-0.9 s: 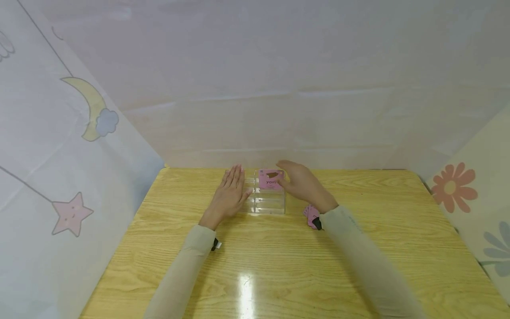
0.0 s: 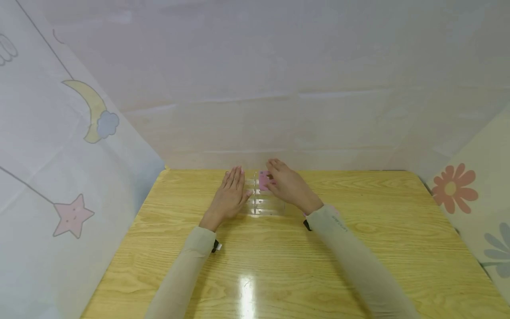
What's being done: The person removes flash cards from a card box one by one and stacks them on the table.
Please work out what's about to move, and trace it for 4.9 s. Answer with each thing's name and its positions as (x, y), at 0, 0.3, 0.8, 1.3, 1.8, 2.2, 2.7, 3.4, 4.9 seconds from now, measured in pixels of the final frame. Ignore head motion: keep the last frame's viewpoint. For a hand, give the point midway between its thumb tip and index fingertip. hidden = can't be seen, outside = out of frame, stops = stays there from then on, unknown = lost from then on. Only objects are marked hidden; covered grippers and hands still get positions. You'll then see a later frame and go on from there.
pink yam flash card: (266, 181) (266, 181) (266, 181) (266, 181) (266, 181) (266, 181) (265, 183) (265, 181) (283, 187)
right hand: (271, 174) (269, 175) (268, 175) (268, 176) (269, 176) (271, 177) (269, 183) (270, 180) (292, 175)

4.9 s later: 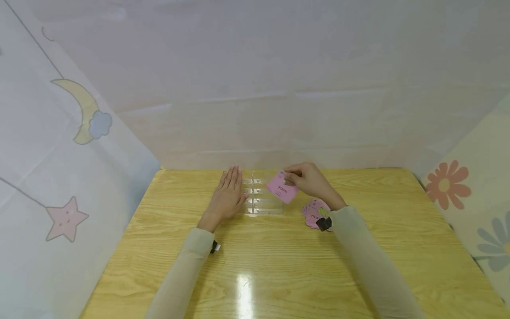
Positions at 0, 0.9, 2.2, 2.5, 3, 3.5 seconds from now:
pink yam flash card: (282, 187) (305, 199) (320, 213) (322, 215) stops
right hand: (290, 174) (311, 184) (326, 199) (327, 202) (325, 204) (323, 203)

